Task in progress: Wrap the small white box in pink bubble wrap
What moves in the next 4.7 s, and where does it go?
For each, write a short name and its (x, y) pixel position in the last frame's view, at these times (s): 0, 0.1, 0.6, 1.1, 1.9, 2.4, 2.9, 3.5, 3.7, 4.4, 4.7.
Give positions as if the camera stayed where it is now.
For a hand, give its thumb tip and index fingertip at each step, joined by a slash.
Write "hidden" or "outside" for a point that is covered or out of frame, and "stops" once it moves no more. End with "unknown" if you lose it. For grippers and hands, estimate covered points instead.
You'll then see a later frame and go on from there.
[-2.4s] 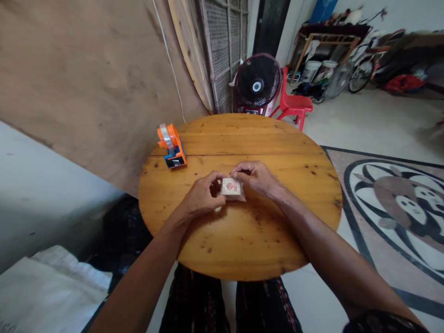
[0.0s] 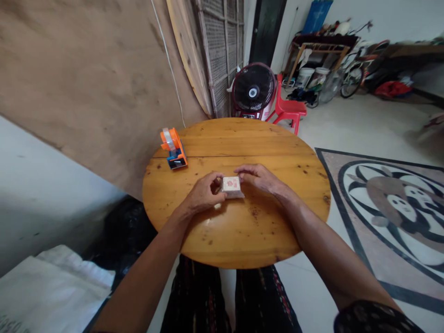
left hand: (223, 195)/(226, 181) (223, 195)/(225, 182) (223, 195)/(225, 182) (222, 197)/(225, 178) (213, 178)/(210, 173) (210, 198)/(202, 181) (207, 199)/(205, 190) stops
right hand: (240, 176)/(233, 174) (240, 177)/(233, 175) (236, 194)/(228, 171) (241, 182)/(236, 168) (251, 172)/(245, 170) (252, 174)/(245, 171) (253, 177)/(246, 174) stops

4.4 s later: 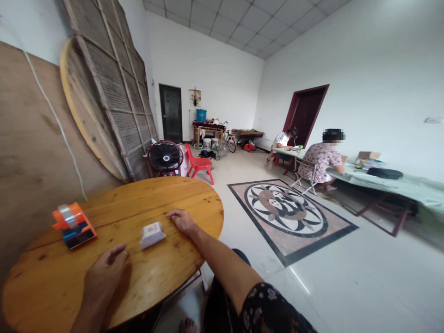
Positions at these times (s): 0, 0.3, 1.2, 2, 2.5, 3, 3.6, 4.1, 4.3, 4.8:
right hand: (173, 218)/(166, 217) (173, 218)/(166, 218) (173, 218)/(166, 217) (172, 218)/(166, 217) (170, 219)/(164, 218) (167, 217)/(163, 219) (158, 214)/(156, 213) (149, 213)/(147, 214) (147, 222)/(146, 218) (145, 220)/(146, 223)

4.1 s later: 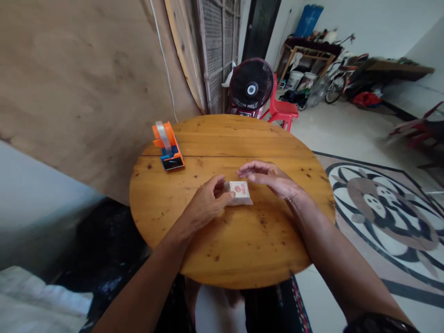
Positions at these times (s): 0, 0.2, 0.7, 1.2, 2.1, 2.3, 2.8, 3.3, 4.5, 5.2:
small white box: (239, 191) (239, 191) (240, 192) (241, 195) (243, 201) (243, 201) (241, 208) (244, 207) (237, 194) (236, 191)
pink bubble wrap sheet: (239, 196) (240, 196) (240, 196) (241, 197) (243, 189) (243, 188) (246, 193) (246, 190) (237, 181) (237, 181)
left hand: (234, 194)/(232, 181) (233, 196)/(233, 184) (233, 196)/(234, 183) (234, 199)/(233, 177) (239, 213)/(245, 182) (234, 211)/(244, 191) (239, 224)/(246, 205) (242, 219)/(249, 191) (236, 202)/(240, 185) (220, 182)/(217, 190)
right hand: (248, 175)/(241, 172) (242, 186)/(238, 176) (238, 180)/(238, 182) (239, 170)/(241, 174) (251, 157)/(251, 163) (252, 157)/(253, 163) (259, 153)/(258, 160) (260, 153)/(259, 159) (240, 174)/(244, 172) (259, 168)/(257, 171)

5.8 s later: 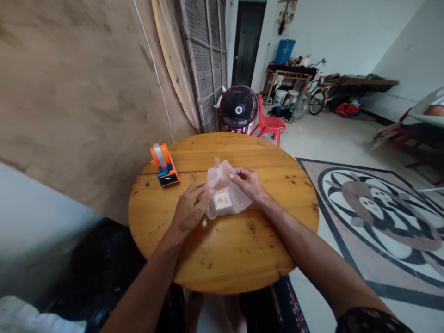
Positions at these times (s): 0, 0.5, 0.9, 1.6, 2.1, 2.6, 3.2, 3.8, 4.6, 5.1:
pink bubble wrap sheet: (227, 191) (223, 186) (223, 187) (222, 186) (218, 187) (218, 186) (221, 189) (213, 201) (217, 210) (222, 203)
left hand: (211, 191)/(215, 192) (200, 188)/(202, 186) (196, 187)/(201, 185) (202, 187)/(206, 185) (193, 184)/(197, 189) (192, 187)/(193, 180) (199, 197)/(198, 180) (205, 206)/(213, 208) (217, 210)/(215, 187) (222, 215)/(219, 187)
right hand: (230, 175)/(230, 177) (240, 170)/(244, 177) (243, 171)/(246, 177) (234, 170)/(235, 176) (241, 168)/(245, 174) (241, 169)/(247, 178) (241, 168)/(247, 180) (244, 169)/(244, 177) (251, 218)/(233, 218) (231, 186)/(223, 177)

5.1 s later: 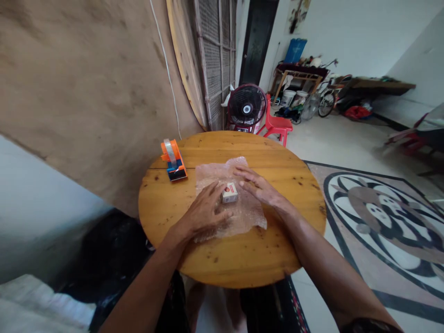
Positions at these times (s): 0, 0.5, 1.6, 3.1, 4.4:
left hand: (229, 212)/(226, 185) (224, 206)/(223, 183) (215, 192)/(225, 184) (222, 204)/(230, 176) (223, 203)/(229, 178)
right hand: (239, 184)/(231, 174) (236, 180)/(231, 172) (235, 182)/(232, 175) (241, 174)/(238, 172) (243, 179)/(230, 170)

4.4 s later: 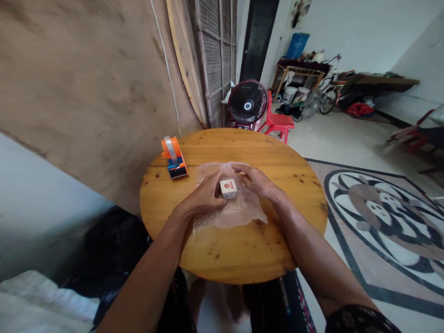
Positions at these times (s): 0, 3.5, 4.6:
small white box: (228, 189) (281, 184) (281, 184)
left hand: (225, 201)/(230, 175) (223, 203)/(227, 174) (220, 193)/(216, 182)
right hand: (244, 177)/(232, 167) (236, 185)/(225, 179) (232, 179)/(235, 170)

